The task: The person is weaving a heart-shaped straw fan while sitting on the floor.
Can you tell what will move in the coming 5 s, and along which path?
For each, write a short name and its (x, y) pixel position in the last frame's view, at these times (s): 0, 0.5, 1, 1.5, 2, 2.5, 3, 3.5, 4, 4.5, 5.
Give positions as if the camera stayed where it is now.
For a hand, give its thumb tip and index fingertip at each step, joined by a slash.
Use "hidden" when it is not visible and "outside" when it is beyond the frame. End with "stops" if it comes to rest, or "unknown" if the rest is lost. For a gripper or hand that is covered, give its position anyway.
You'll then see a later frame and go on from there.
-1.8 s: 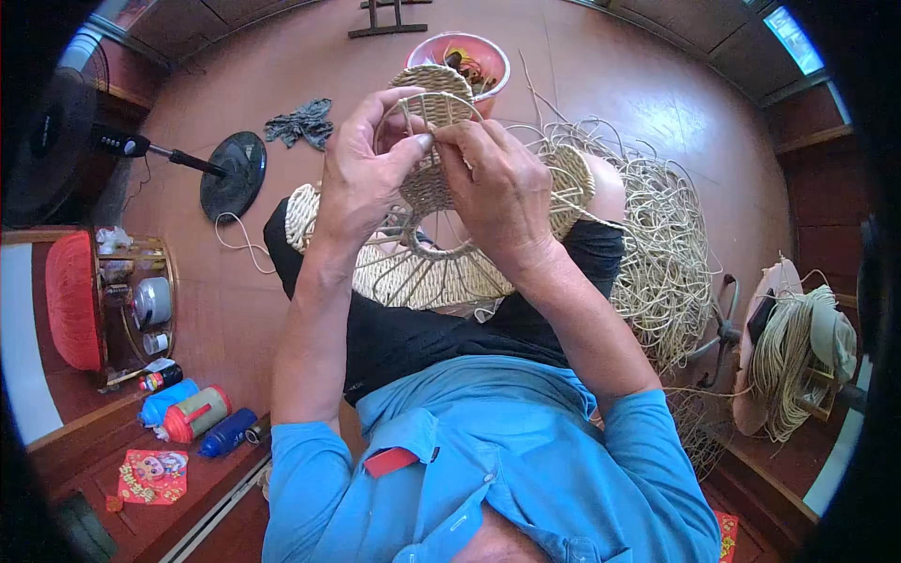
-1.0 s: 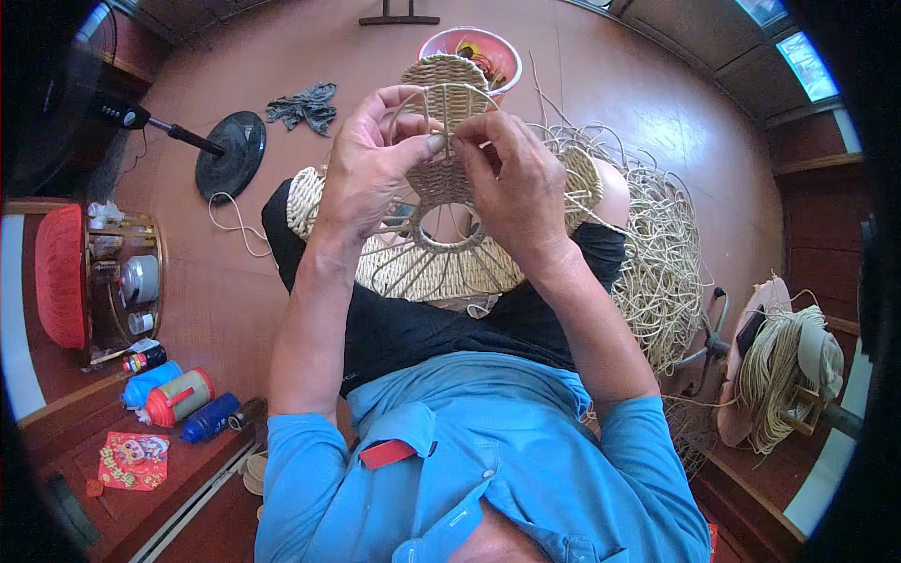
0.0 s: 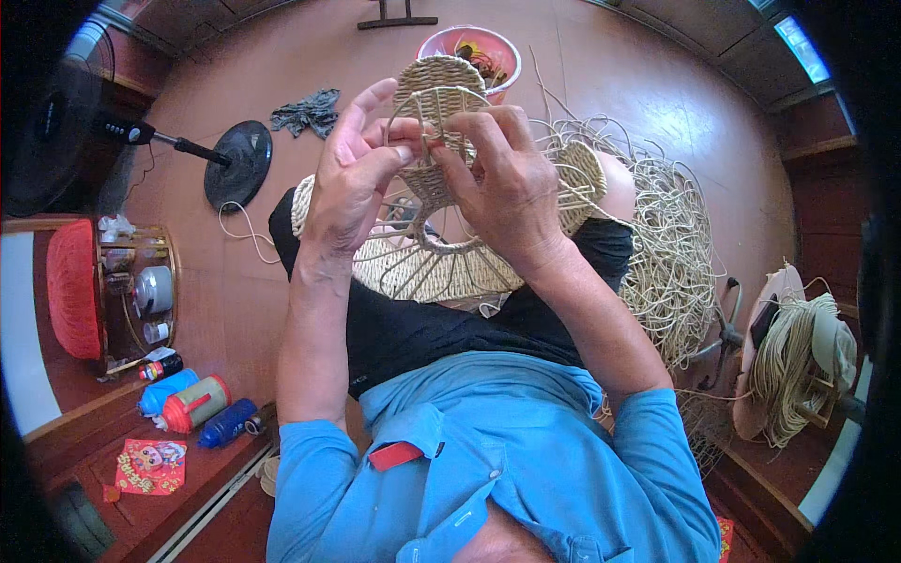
partly woven straw piece on a wire frame: (448, 225) (445, 226) (451, 218) (450, 217) (445, 222) (442, 222) (444, 225) (446, 225) (456, 222) (462, 223) (466, 223)
long straw weaving cord: (574, 193) (574, 196) (567, 190) (567, 195) (561, 190) (563, 191) (574, 195) (575, 191) (564, 139) (545, 142) (551, 142)
left hand: (410, 152)/(401, 88) (402, 138)/(389, 86) (418, 103)/(400, 83) (409, 117)/(404, 92) (416, 128)/(409, 93) (422, 128)/(418, 88) (418, 146)/(400, 102) (417, 166)/(416, 128) (442, 182)/(445, 147) (448, 175)/(453, 152) (472, 174)/(474, 151)
right hand: (446, 151)/(454, 131) (436, 138)/(437, 126) (437, 135)/(445, 125) (439, 150)/(437, 125) (440, 142)/(443, 125) (434, 129)/(451, 129) (446, 155)/(452, 148) (450, 178)/(453, 162) (509, 169)/(514, 134) (510, 170)/(514, 159) (514, 171)/(518, 160)

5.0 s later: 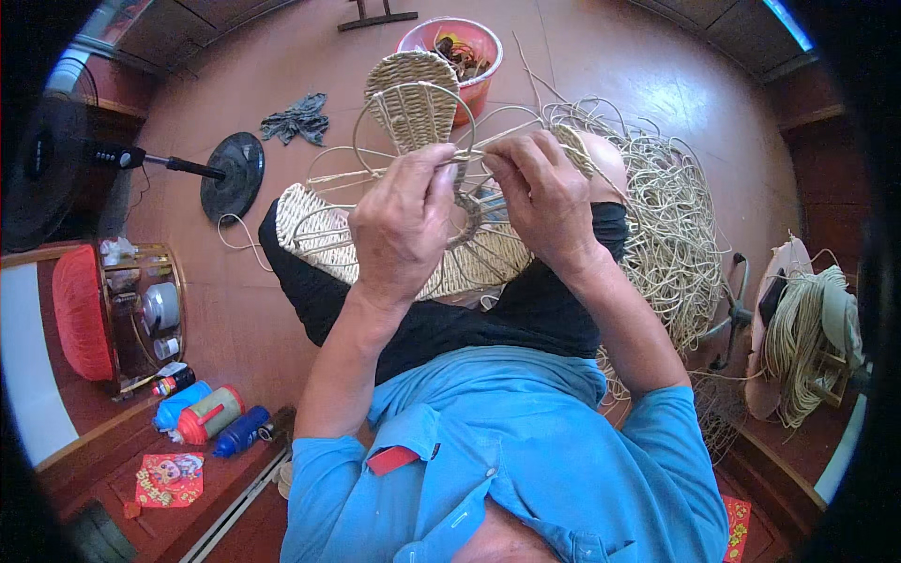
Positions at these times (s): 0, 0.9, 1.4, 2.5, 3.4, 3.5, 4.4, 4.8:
long straw weaving cord: (528, 127) (531, 121) (531, 116) (589, 204) (452, 118) (455, 115) (560, 231) (572, 194)
left hand: (449, 168)/(447, 145) (458, 148)/(446, 142) (470, 158)/(462, 145) (476, 151)/(465, 148) (471, 157)/(459, 156) (471, 156)/(459, 157) (490, 157)/(473, 146) (476, 148)/(463, 141)
right hand: (493, 160)/(496, 149) (521, 171)/(513, 143) (473, 135)/(463, 95) (743, 323)/(737, 326) (481, 142)/(474, 113) (490, 135)/(483, 111) (710, 364)/(709, 361) (713, 355)/(721, 347)

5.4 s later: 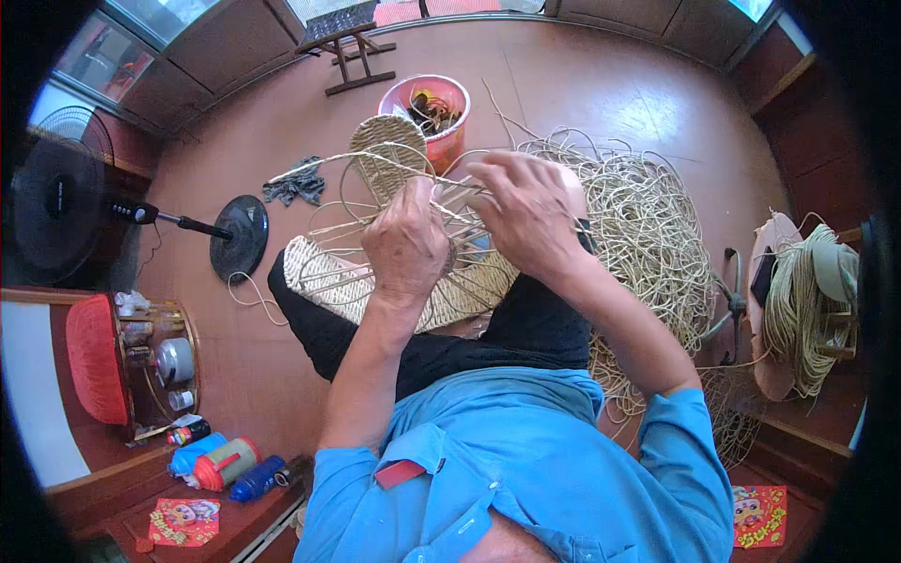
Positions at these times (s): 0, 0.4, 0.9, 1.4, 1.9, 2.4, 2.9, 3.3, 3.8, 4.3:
long straw weaving cord: (443, 180) (508, 214) (476, 190) (466, 173) (463, 170) (460, 169) (461, 184) (458, 178) (430, 181) (350, 205)
left hand: (434, 191)/(430, 187) (435, 189)/(427, 187) (401, 188)/(394, 189) (406, 168)/(400, 158) (410, 183)/(387, 135) (403, 190)/(401, 122) (407, 206)/(408, 191) (408, 209)/(388, 177) (376, 206)/(368, 189) (271, 227)/(265, 220)
right hand: (479, 194)/(476, 171) (642, 146)/(637, 135) (454, 234)/(436, 196) (423, 226)/(418, 178) (417, 221)/(410, 190) (420, 214)/(412, 189) (418, 213)/(415, 193) (423, 208)/(419, 188) (423, 219)/(428, 187) (423, 223)/(401, 199)

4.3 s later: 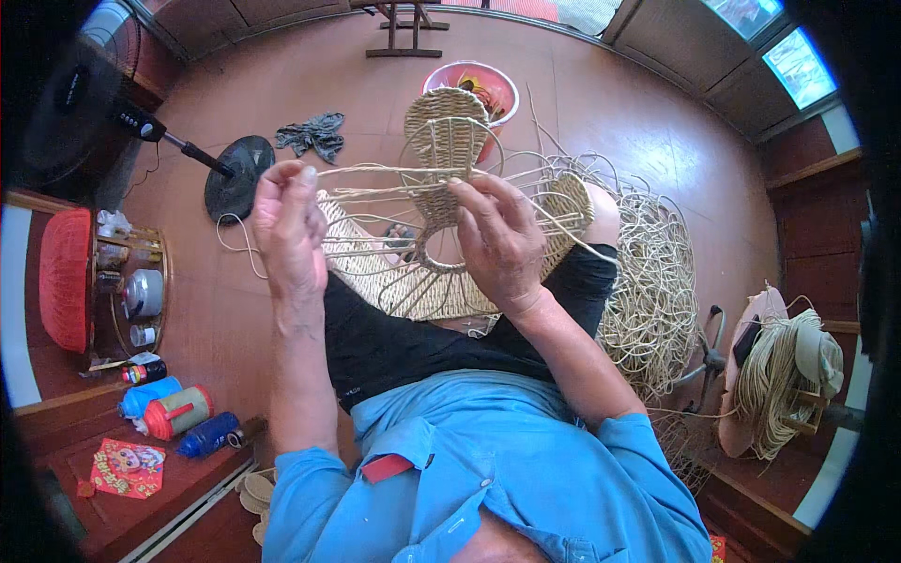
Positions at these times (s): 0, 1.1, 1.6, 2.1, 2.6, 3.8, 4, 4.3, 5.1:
long straw weaving cord: (401, 172) (518, 67) (500, 69) (474, 65) (467, 99) (365, 172) (355, 175) (356, 177) (343, 183)
left hand: (306, 171)/(300, 162) (395, 92)/(370, 65) (436, 161)/(427, 124) (442, 159)/(437, 120) (410, 157)/(403, 153) (266, 196)/(256, 207) (240, 209)/(231, 211) (291, 171)/(283, 132) (195, 199)/(190, 171)
right hand: (468, 211)/(459, 181) (454, 238)/(450, 171) (455, 233)/(449, 171) (456, 230)/(450, 173) (457, 219)/(449, 175) (399, 197)/(411, 192) (401, 193)/(411, 189) (403, 192)/(413, 192) (401, 197)/(408, 200)

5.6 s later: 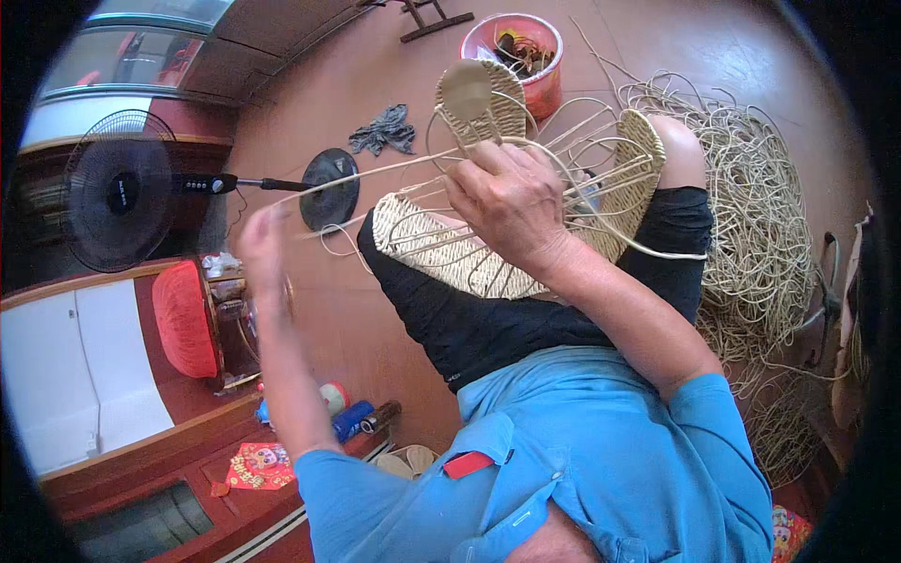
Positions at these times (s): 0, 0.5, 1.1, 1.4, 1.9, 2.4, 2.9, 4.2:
long straw weaving cord: (387, 167) (438, 167) (397, 192) (440, 159) (314, 271) (387, 315) (379, 296) (484, 149)
left hand: (277, 208)/(283, 204) (413, 177)/(419, 165) (243, 244)/(237, 237) (430, 170)/(427, 165) (230, 364)/(236, 371) (324, 354)/(327, 358) (351, 270)/(356, 269) (485, 157)/(475, 150)
right hand: (456, 179)/(471, 186) (451, 184)/(462, 184) (450, 186)/(463, 189) (449, 180)/(462, 180) (436, 189)/(454, 193) (444, 186)/(404, 143) (431, 181)/(407, 129) (511, 141)/(484, 70)

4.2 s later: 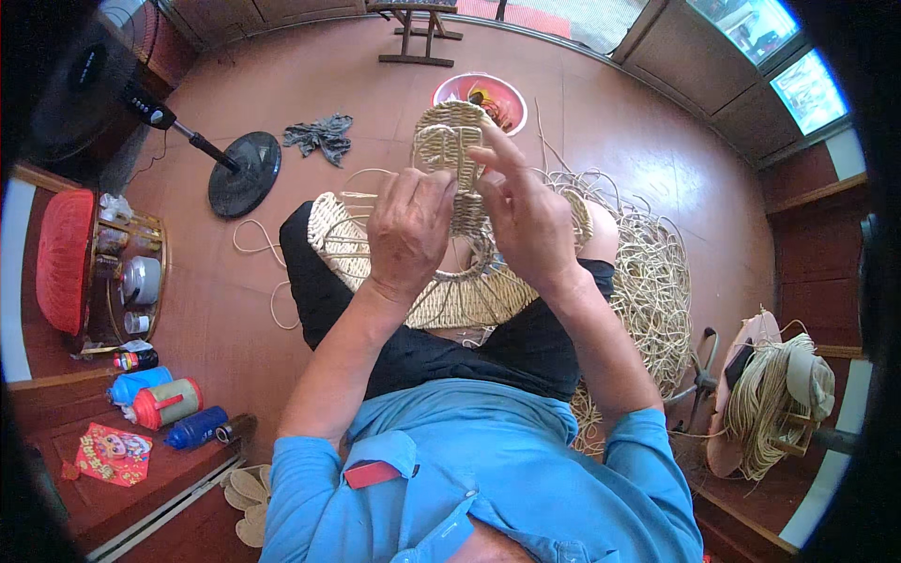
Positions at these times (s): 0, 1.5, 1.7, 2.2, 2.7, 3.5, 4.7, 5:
long straw weaving cord: (458, 180) (521, 179) (547, 165) (532, 66) (522, 113) (583, 177) (606, 196) (510, 173)
left hand: (449, 188)/(446, 178) (451, 201)/(455, 184) (471, 212)/(486, 185) (482, 214)/(491, 189) (497, 204)/(493, 190) (499, 196)/(492, 189) (511, 196)/(502, 193) (507, 194)/(495, 190)
right hand: (484, 182)/(497, 117) (572, 191)/(574, 165) (620, 168)/(611, 159) (581, 22)/(556, 19) (501, 179)/(496, 140) (664, 189)/(674, 181) (745, 223)/(750, 219) (521, 177)/(514, 162)

